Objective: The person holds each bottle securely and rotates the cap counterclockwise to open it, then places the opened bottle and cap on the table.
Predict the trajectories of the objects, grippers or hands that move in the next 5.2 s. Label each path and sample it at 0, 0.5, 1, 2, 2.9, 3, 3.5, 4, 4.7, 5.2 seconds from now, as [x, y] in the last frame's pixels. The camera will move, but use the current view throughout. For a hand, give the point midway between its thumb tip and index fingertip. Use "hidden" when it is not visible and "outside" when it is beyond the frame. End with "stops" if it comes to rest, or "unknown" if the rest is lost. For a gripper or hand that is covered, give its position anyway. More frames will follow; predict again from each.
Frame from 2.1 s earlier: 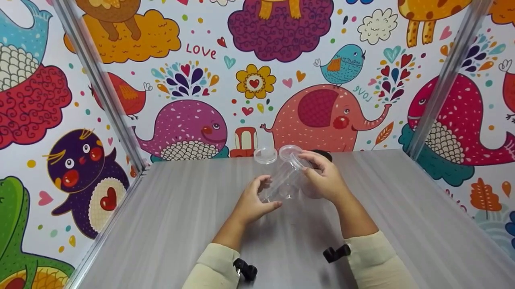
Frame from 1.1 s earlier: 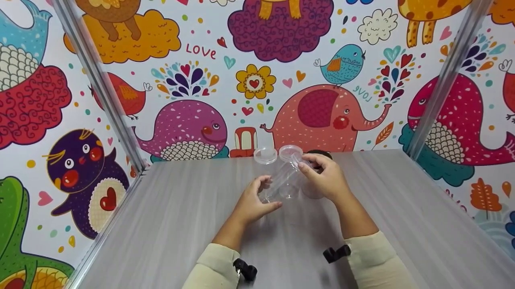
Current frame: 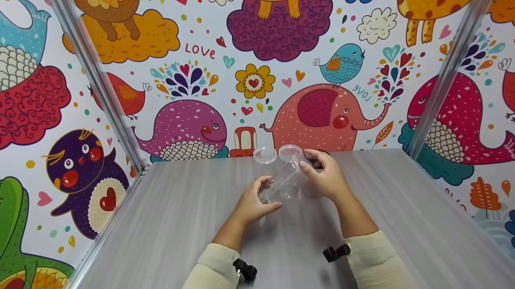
clear plastic bottle: [281, 181] [281, 181] [281, 181] [280, 181] [271, 174] [267, 172] [247, 167] [223, 165] [201, 170] [199, 175]
clear screw cap: [302, 164] [301, 164] [301, 165] [303, 164] [309, 153] [311, 152] [327, 151] [346, 154] [343, 172] [338, 180]
left hand: [276, 195] [276, 194] [276, 194] [276, 194] [267, 188] [264, 186] [248, 180] [226, 179] [203, 184] [199, 186]
right hand: [301, 162] [298, 165] [299, 166] [299, 164] [308, 157] [310, 155] [323, 153] [343, 152] [347, 171] [341, 180]

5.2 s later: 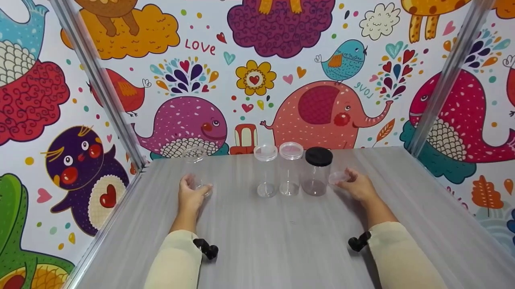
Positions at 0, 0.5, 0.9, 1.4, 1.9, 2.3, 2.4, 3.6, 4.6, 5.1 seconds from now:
clear screw cap: [266, 152] [266, 152] [266, 152] [266, 152] [266, 152] [266, 152] [266, 152] [266, 152] [265, 149] [283, 149]
left hand: [199, 184] [198, 183] [198, 183] [189, 175] [190, 165] [216, 163] [220, 164] [262, 183] stops
right hand: [342, 178] [338, 184] [338, 185] [341, 178] [340, 167] [337, 157] [336, 156] [313, 152] [304, 153] [300, 153]

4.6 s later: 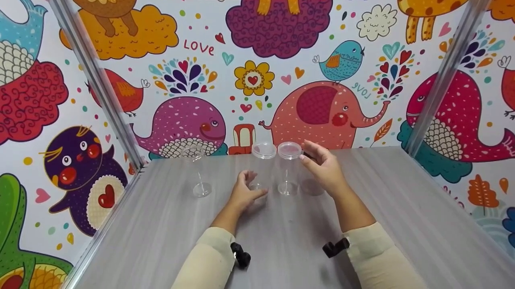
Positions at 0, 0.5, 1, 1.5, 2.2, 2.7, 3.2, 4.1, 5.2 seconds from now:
clear plastic bottle: [262, 171] [268, 170] [272, 171] [274, 172] [276, 172] [276, 173] stops
clear screw cap: [264, 149] [282, 149] [289, 151] [294, 152] [295, 151] [294, 153] [295, 153] [296, 155] [299, 157]
left hand: [260, 184] [263, 184] [267, 184] [271, 183] [273, 184] stops

